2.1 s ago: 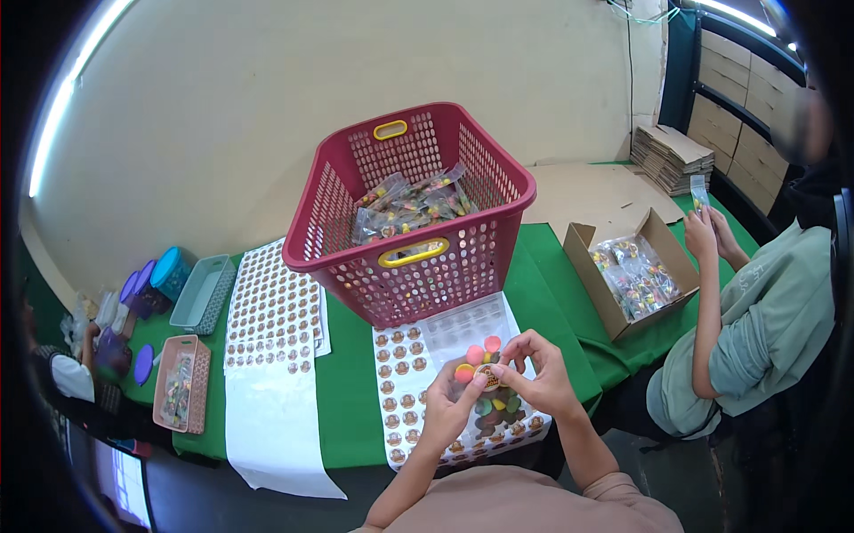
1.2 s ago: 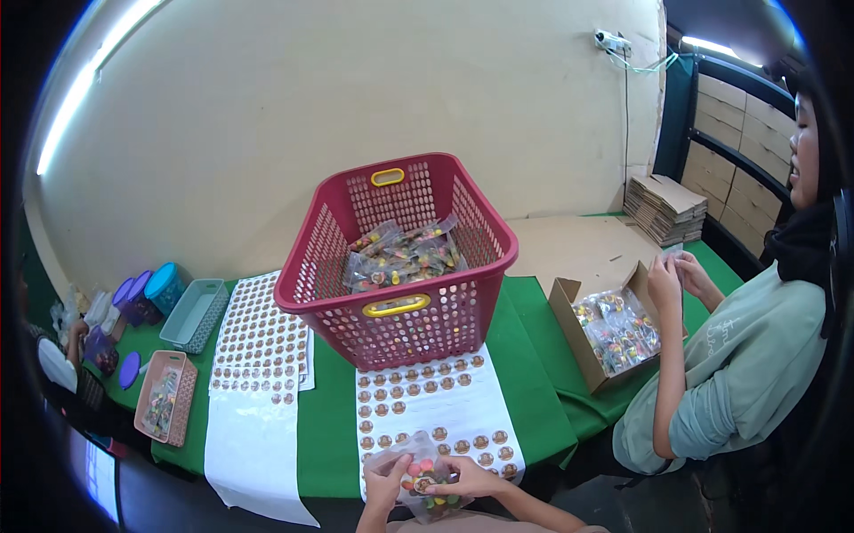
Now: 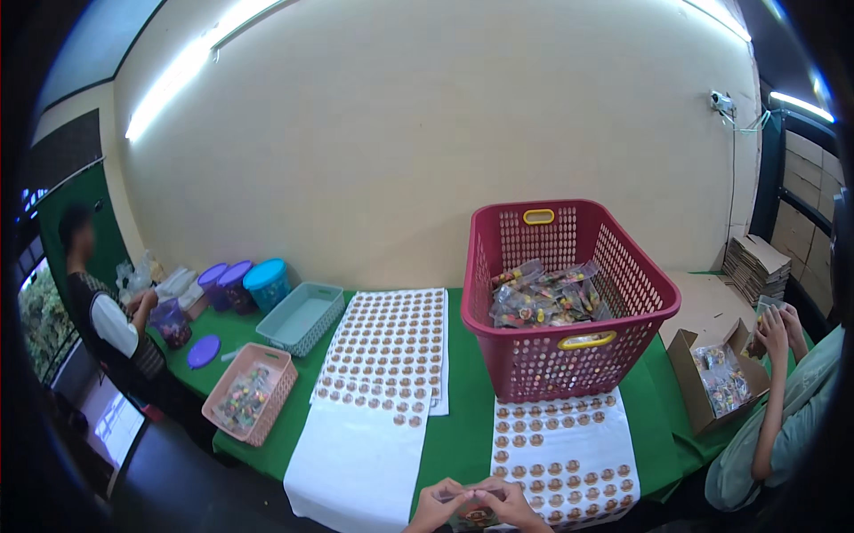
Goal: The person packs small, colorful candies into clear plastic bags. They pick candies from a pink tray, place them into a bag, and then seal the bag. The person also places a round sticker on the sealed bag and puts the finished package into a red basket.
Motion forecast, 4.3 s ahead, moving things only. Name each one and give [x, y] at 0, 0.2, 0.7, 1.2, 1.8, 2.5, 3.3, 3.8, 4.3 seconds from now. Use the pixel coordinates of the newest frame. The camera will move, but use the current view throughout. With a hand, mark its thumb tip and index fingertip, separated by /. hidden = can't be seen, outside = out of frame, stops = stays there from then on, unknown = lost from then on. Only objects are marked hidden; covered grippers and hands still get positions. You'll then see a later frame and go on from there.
clear bag of colorful candies: [474, 513] [469, 488] [481, 402] [486, 394] [487, 395] [479, 394] [484, 500] [471, 511] [484, 512]
left hand: [469, 492]/[468, 490] [456, 480]/[463, 476] [465, 393]/[473, 392] [474, 386]/[478, 382] [476, 390]/[479, 384] [467, 385]/[470, 380] [472, 490]/[476, 486] [459, 507]/[463, 503] [462, 498]/[466, 498]
right hand: [481, 491]/[477, 489] [477, 473]/[474, 472] [493, 393]/[485, 387] [500, 383]/[495, 382] [499, 385]/[496, 384] [488, 387]/[486, 383] [496, 492]/[493, 489] [485, 509]/[486, 510] [508, 502]/[507, 500]

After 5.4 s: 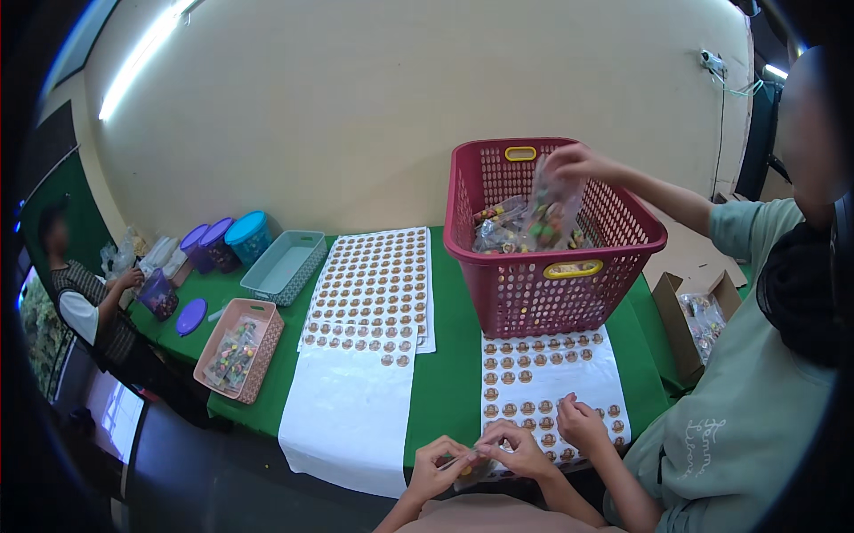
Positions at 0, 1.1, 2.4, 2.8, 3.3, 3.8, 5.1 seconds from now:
clear bag of colorful candies: [475, 468] [486, 466] [539, 432] [574, 430] [591, 439] [581, 430] [589, 449]
left hand: [471, 455]/[467, 458] [466, 454]/[462, 454] [539, 456]/[526, 420] [574, 441]/[564, 417] [573, 432]/[570, 421] [575, 432]/[567, 423] [585, 436]/[580, 432]
right hand: [482, 451]/[480, 439] [498, 447]/[517, 450] [542, 437]/[548, 438] [584, 455]/[576, 435] [605, 400]/[594, 406] [588, 426]/[586, 422] [600, 427]/[594, 426]

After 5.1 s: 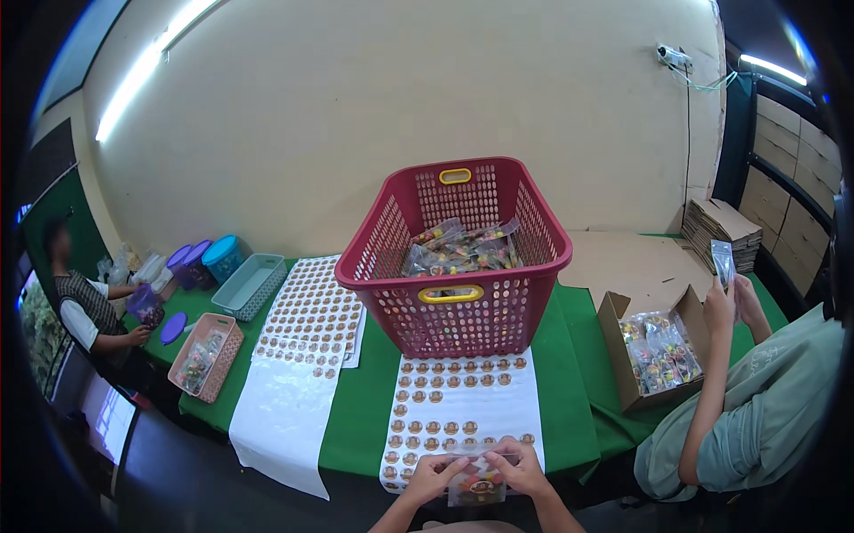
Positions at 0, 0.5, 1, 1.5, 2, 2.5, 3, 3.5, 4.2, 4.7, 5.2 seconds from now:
clear bag of colorful candies: [476, 477] [478, 461] [455, 381] [472, 237] hidden hidden hidden hidden hidden hidden hidden
clear bag of colorful candies: hidden hidden hidden hidden [199, 367] [199, 367] [199, 367] [199, 367] [205, 373] [166, 343] [222, 377]
left hand: [469, 462]/[471, 457] [474, 458]/[466, 443] [400, 464]/[387, 446] [267, 481]/[268, 477] [205, 504]/[207, 502] [185, 499]/[187, 497] [169, 430]/[174, 430] [165, 359]/[169, 359] [198, 375]/[195, 364] [155, 343]/[165, 338] [205, 370]/[216, 368]
right hand: [489, 456]/[486, 454] [484, 469]/[487, 459] [471, 406]/[471, 378] [482, 209]/[511, 195] [301, 455]/[294, 425] [317, 446]/[317, 404] [306, 452]/[313, 408] [292, 437]/[329, 414] [270, 442]/[281, 443] [277, 451]/[289, 453] [300, 397]/[312, 388]

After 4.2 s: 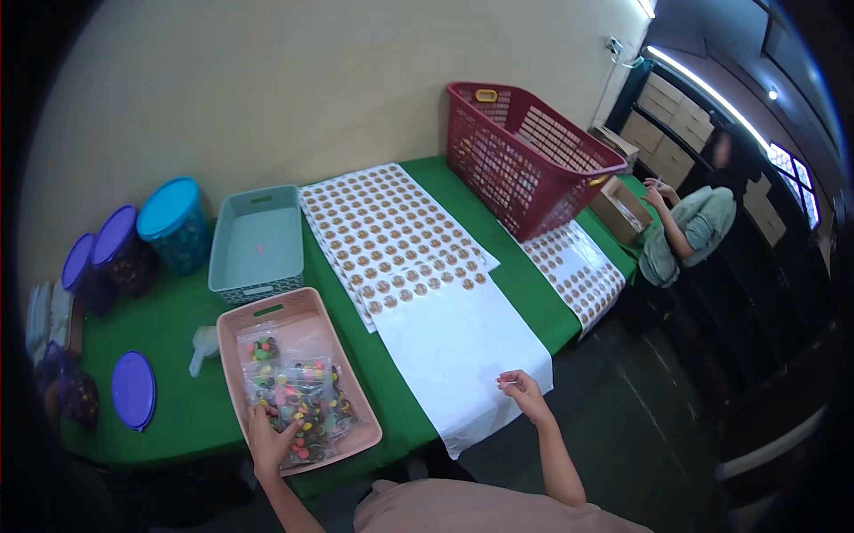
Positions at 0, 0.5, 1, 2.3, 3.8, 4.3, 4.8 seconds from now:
clear bag of colorful candies: [296, 413] [242, 417] [398, 373] [437, 359] [379, 397] [468, 374] [544, 386]
round sticker: [468, 284] [468, 284] [468, 284] [468, 284] [493, 285] [526, 373] [587, 378]
left hand: [296, 425]/[271, 413] [228, 440]/[230, 410] [381, 383]/[382, 369] [435, 366]/[430, 354] [374, 405]/[371, 390] [467, 374]/[468, 364] [552, 382]/[552, 379]
right hand: [502, 384]/[502, 377] [511, 386]/[511, 380] [474, 323]/[474, 308] [451, 326]/[459, 297] [487, 294]/[494, 288] [532, 375]/[529, 373] [573, 400]/[580, 390]

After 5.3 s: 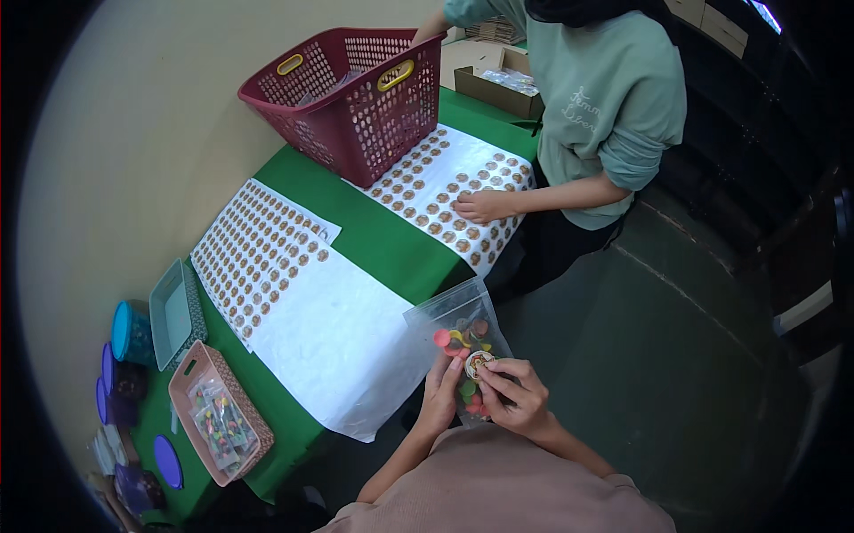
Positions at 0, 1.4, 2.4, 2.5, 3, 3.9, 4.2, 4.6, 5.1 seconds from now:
clear bag of colorful candies: [462, 352] [451, 355] [430, 338] [433, 337] [436, 339] [441, 347] [442, 346] [440, 345] [434, 347]
round sticker: [479, 365] [470, 360] [442, 353] [445, 353] [450, 354] stops
left hand: [457, 359]/[466, 342] [445, 361]/[452, 341] [422, 346]/[432, 330] [423, 345]/[434, 329] [430, 346]/[439, 328] [434, 354]/[443, 339] [433, 354]/[443, 337] [435, 354]/[441, 335] [446, 361]/[438, 335]
right hand: [485, 380]/[481, 371] [481, 375]/[480, 372] [450, 370]/[449, 368] [452, 370]/[452, 368] [456, 371]/[458, 369] [461, 381]/[465, 380] [462, 380]/[465, 377] [462, 378]/[466, 375] [462, 378]/[463, 370]

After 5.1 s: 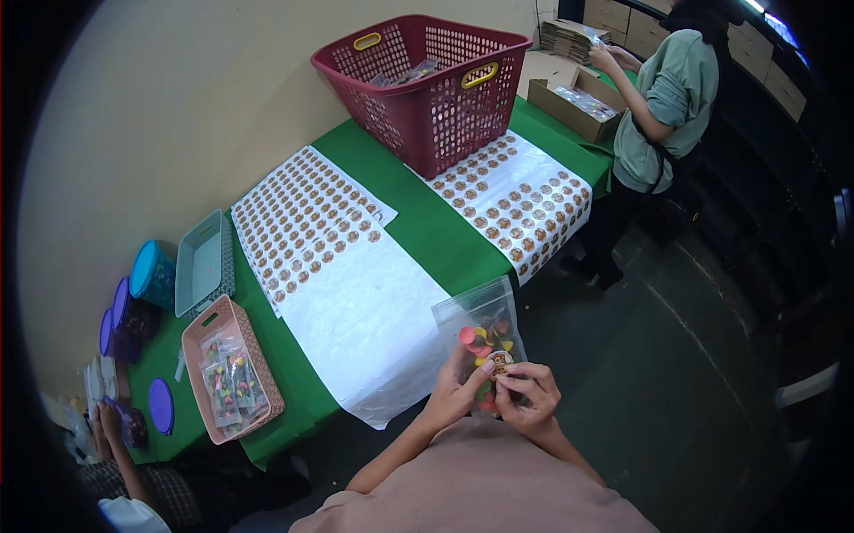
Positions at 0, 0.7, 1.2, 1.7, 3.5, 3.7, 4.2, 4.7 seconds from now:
clear bag of colorful candies: [482, 349] [503, 360] [582, 388] [602, 329] [522, 243] [522, 227] [499, 233] [515, 202]
round sticker: [498, 364] [516, 369] [582, 397] [601, 336] [530, 246] [527, 229] [508, 242] hidden
left hand: [491, 364]/[487, 338] [511, 370]/[505, 341] [579, 387]/[576, 384] [598, 320]/[593, 326] [534, 244]/[528, 245] [520, 232]/[511, 243] [481, 214]/[477, 217] [506, 195]/[499, 201]
right hand: [501, 384]/[506, 376] [543, 371]/[562, 333] [587, 393]/[579, 405] [608, 334]/[600, 339] [532, 234]/[531, 243] [530, 214]/[527, 220] [497, 214]/[478, 206] [512, 190]/[511, 189]

